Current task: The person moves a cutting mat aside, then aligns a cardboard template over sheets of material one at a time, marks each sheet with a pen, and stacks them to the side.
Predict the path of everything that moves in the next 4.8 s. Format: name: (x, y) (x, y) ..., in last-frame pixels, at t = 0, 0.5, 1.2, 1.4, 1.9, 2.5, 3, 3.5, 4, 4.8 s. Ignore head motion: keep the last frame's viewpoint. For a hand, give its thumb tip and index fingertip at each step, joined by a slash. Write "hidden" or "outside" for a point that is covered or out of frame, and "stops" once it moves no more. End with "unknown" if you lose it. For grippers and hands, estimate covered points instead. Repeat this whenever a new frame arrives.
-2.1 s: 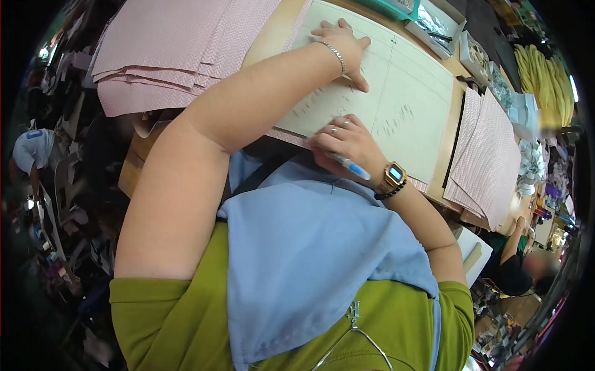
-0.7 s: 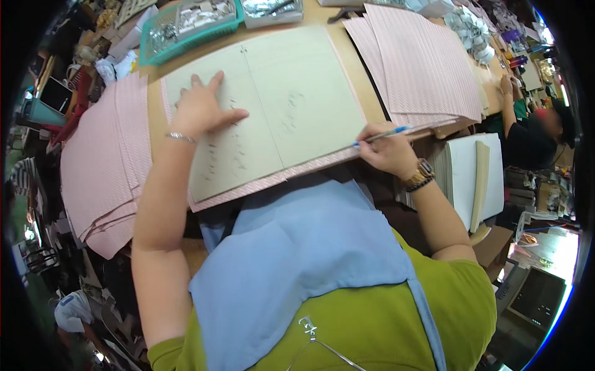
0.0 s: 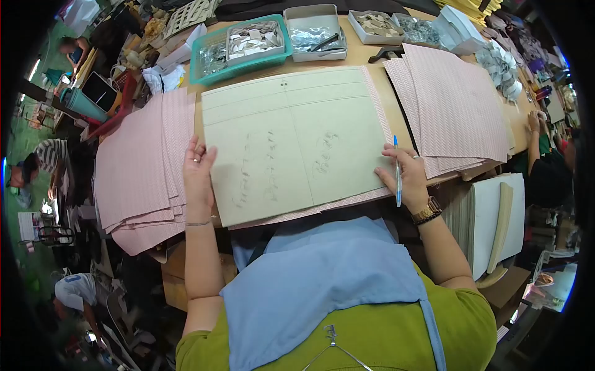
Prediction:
pale green cardboard template: (296, 144) (147, 122) (155, 124) (156, 124) (231, 111) (415, 36) (440, 51) (317, 141) (302, 141) (304, 142)
blue ballpoint pen: (398, 171) (399, 154) (467, 105) (526, 102) (451, 125) (501, 142) (516, 152) (413, 151) (387, 116) (375, 98)
pink patterned sheet: (301, 146) (301, 146) (374, 118) (462, 98) (466, 99) stops
pink patterned sheet: (130, 165) (130, 165) (130, 165) (130, 165) (130, 165) (130, 168) (285, 152) (303, 142) stops
left hand: (216, 149)/(208, 136) (119, 192)/(128, 175) (121, 193)/(132, 176) (122, 192)/(133, 175) (147, 169)/(174, 149) (165, 171)/(153, 174) (252, 166)/(234, 132) (230, 138)/(214, 120) stops
right hand: (382, 170)/(386, 153) (384, 148)/(392, 131) (462, 96)/(461, 89) (519, 94)/(523, 90) (430, 112)/(433, 87) (488, 116)/(482, 105) (511, 121)/(502, 108) (395, 138)/(401, 118) (367, 121)/(373, 102) (356, 104)/(362, 86)

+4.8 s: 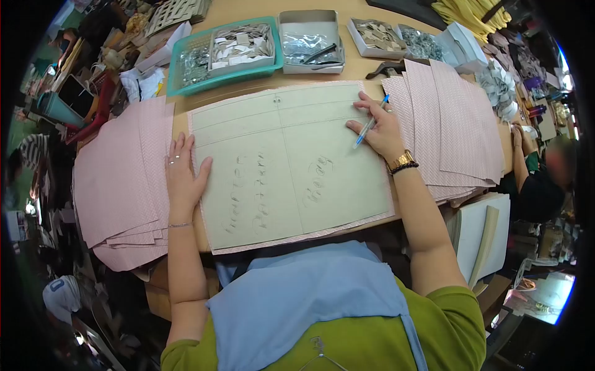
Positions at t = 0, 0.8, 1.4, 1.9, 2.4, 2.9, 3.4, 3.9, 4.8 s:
blue ballpoint pen: (371, 122) (370, 121) (371, 120) (370, 118) (344, 91) (347, 136) (354, 133) (370, 98) (290, 79)
left hand: (209, 160)/(191, 137) (210, 160)/(191, 138) (209, 157)/(193, 129) (260, 179)/(239, 124) (261, 173)/(245, 114) stops
right hand: (349, 127)/(357, 106) (349, 124)/(356, 104) (350, 123)/(356, 104) (350, 123)/(357, 107) (328, 79)/(319, 79) (329, 141)/(332, 124) (334, 133)/(336, 117) (354, 100)/(347, 92) (279, 92)/(283, 87)

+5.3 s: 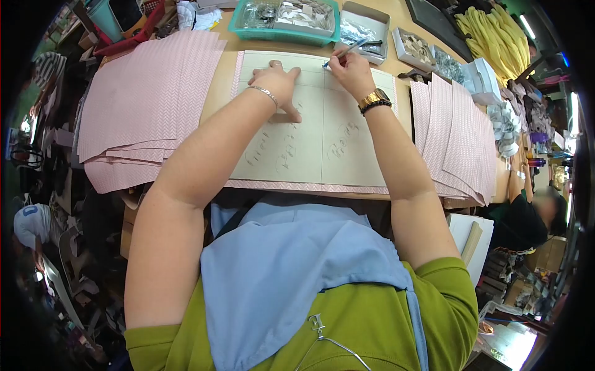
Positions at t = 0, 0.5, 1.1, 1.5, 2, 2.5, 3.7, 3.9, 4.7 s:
pale green cardboard template: (320, 121) (320, 121) (320, 121) (320, 121) (320, 121) (320, 121) (320, 121) (314, 123) (256, 43)
blue ballpoint pen: (344, 52) (347, 55) (356, 62) (275, 189) (274, 186) (402, 193) (398, 173) (401, 169) (523, 157)
pink patterned sheet: (318, 124) (318, 124) (318, 124) (318, 124) (318, 124) (318, 124) (318, 124) (318, 124) (468, 144)
left hand: (294, 121)/(293, 72) (294, 122)/(292, 72) (295, 122)/(294, 72) (295, 119)/(293, 73) (294, 119)/(291, 72) (291, 120)/(297, 67) (256, 123)/(243, 93) (229, 104)/(230, 93) (128, 97)/(151, 79)
right hand: (332, 58)/(334, 58) (334, 59)/(337, 59) (337, 63)/(338, 63) (267, 190)/(257, 188) (266, 188)/(259, 186) (386, 191)/(387, 191) (386, 172)/(394, 163) (391, 167)/(397, 160) (520, 149)/(526, 149)

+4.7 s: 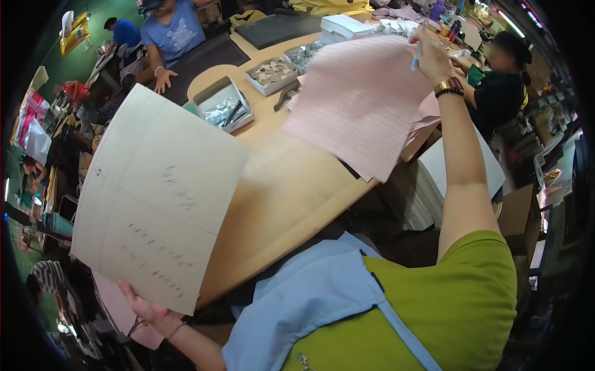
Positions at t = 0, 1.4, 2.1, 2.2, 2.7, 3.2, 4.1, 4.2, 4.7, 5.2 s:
pale green cardboard template: (156, 199) (326, 53) (349, 51) (346, 61) (261, 206) (251, 205) (252, 208) (254, 210) (250, 205) (252, 211)
blue ballpoint pen: (417, 51) (432, 119) (447, 121) (449, 119) (327, 161) (279, 146) (286, 138) stops
pink patterned sheet: hidden (125, 273) (233, 219) (243, 213) (252, 208) stops
left hand: (120, 280)/(125, 261) (149, 258)/(140, 259) (223, 244)/(197, 220) (230, 238)/(204, 214) (196, 227)/(172, 214) (198, 220)/(173, 207) (196, 218)/(172, 205) (196, 218)/(171, 206) (210, 204)/(191, 184) (227, 174)/(207, 161)
right hand: (408, 48)/(413, 41) (408, 100)/(402, 93) (432, 93)/(423, 84) (429, 94)/(418, 87) (311, 170)/(313, 153) (272, 167)/(268, 143) (273, 153)/(274, 134) stops

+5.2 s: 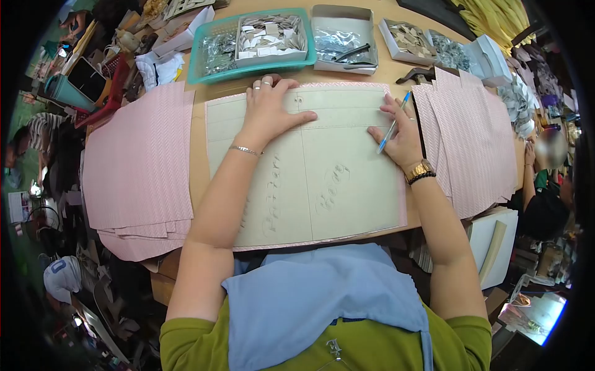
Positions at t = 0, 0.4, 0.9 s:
left hand: (311, 118)/(293, 86) (312, 116)/(290, 87) (276, 153)/(244, 118)

